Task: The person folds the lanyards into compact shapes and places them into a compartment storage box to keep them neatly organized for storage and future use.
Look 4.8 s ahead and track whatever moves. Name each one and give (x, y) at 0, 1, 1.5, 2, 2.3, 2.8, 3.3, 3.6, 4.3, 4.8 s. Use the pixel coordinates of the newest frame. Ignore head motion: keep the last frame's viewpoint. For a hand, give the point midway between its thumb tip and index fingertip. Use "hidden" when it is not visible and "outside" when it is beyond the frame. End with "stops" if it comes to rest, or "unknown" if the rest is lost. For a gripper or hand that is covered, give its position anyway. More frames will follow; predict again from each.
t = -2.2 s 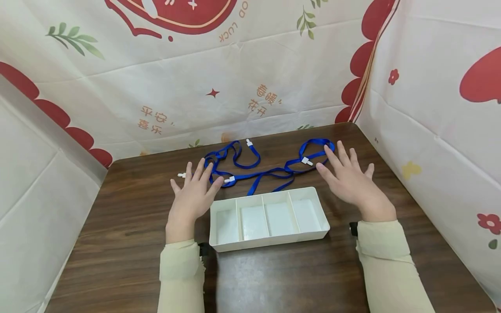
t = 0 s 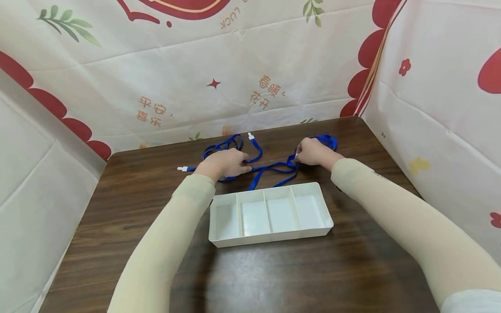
blue lanyard with white clip: (315, 146) (265, 141) (257, 130) (254, 126) (248, 132) (254, 133) (251, 133) (244, 141) (235, 132) (229, 134)
left hand: (259, 164) (272, 123) (266, 109) (265, 104) (260, 102) (267, 104) (262, 102) (252, 102) (228, 73) (202, 60)
right hand: (305, 158) (271, 143) (266, 158) (260, 155) (256, 169) (255, 159) (261, 170) (257, 192) (262, 205) (272, 210)

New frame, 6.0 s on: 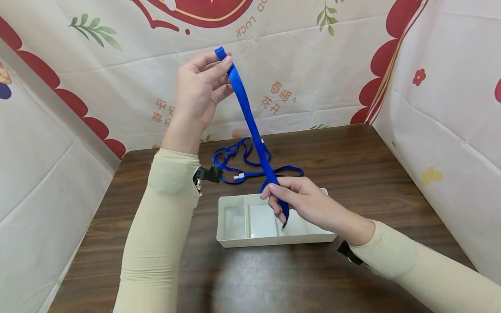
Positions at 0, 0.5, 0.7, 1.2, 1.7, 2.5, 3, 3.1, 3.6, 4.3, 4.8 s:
blue lanyard with white clip: (254, 130) (266, 143) (274, 144) (277, 154) (279, 157) (273, 151) (272, 151) (273, 152) (273, 154) (269, 156) (269, 157)
left hand: (239, 57) (256, 107) (265, 116) (277, 135) (285, 126) (284, 119) (287, 119) (288, 120) (291, 120) (290, 124) (287, 126)
right hand: (274, 192) (272, 148) (273, 137) (271, 139) (274, 145) (282, 138) (281, 137) (281, 137) (279, 137) (275, 140) (273, 149)

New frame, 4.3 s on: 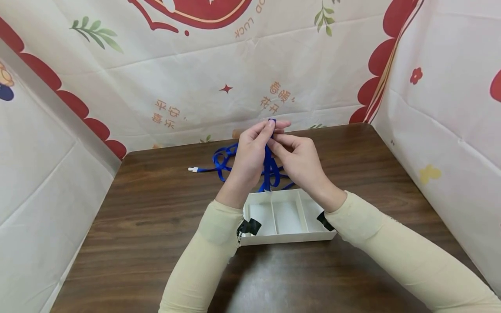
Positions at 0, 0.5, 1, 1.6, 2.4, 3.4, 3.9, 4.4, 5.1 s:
left hand: (289, 123) (286, 125) (285, 127) (284, 128) (281, 126) (287, 126) (288, 124) (283, 119) (282, 113)
right hand: (274, 139) (272, 148) (274, 139) (276, 143) (279, 143) (276, 147) (277, 152) (279, 160) (286, 163)

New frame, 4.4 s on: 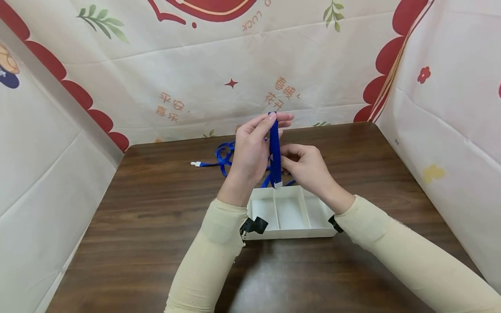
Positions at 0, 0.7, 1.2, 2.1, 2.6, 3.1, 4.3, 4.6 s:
blue lanyard with white clip: (275, 150) (278, 141) (280, 141) (281, 147) (285, 144) (288, 151) (291, 151) (293, 146)
left hand: (290, 114) (289, 108) (292, 107) (299, 113) (302, 115) (297, 125) (305, 140) (305, 144)
right hand: (284, 155) (291, 159) (290, 165) (291, 138) (294, 129) (294, 127) (307, 117) (305, 115)

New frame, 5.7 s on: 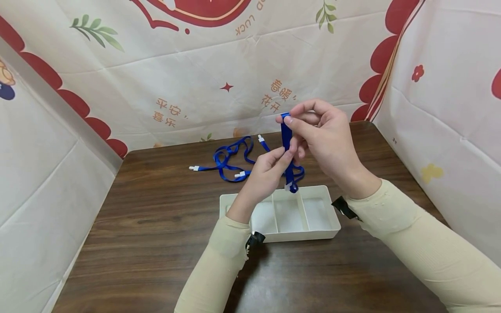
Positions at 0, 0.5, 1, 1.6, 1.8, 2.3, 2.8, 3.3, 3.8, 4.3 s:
blue lanyard with white clip: (288, 150) (289, 149) (274, 143) (273, 147) (273, 148) (272, 155) (269, 155) (268, 158) (276, 157) (274, 157)
left hand: (302, 157) (304, 156) (287, 133) (278, 132) (277, 132) (270, 135) (265, 135) (262, 136) (273, 139) (280, 138)
right hand: (296, 117) (299, 115) (299, 175) (299, 169) (295, 173) (315, 169) (308, 180) (305, 185) (326, 170) (324, 163)

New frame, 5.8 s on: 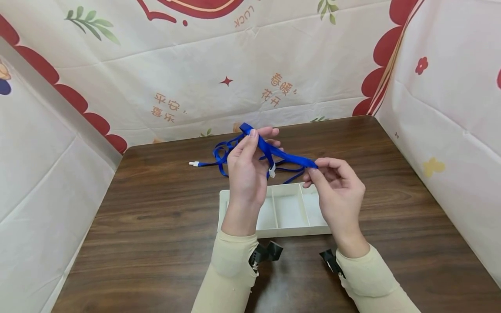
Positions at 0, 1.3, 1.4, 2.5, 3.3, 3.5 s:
right hand: (319, 166) (294, 185) (294, 181) (321, 165) (315, 165) (320, 165)

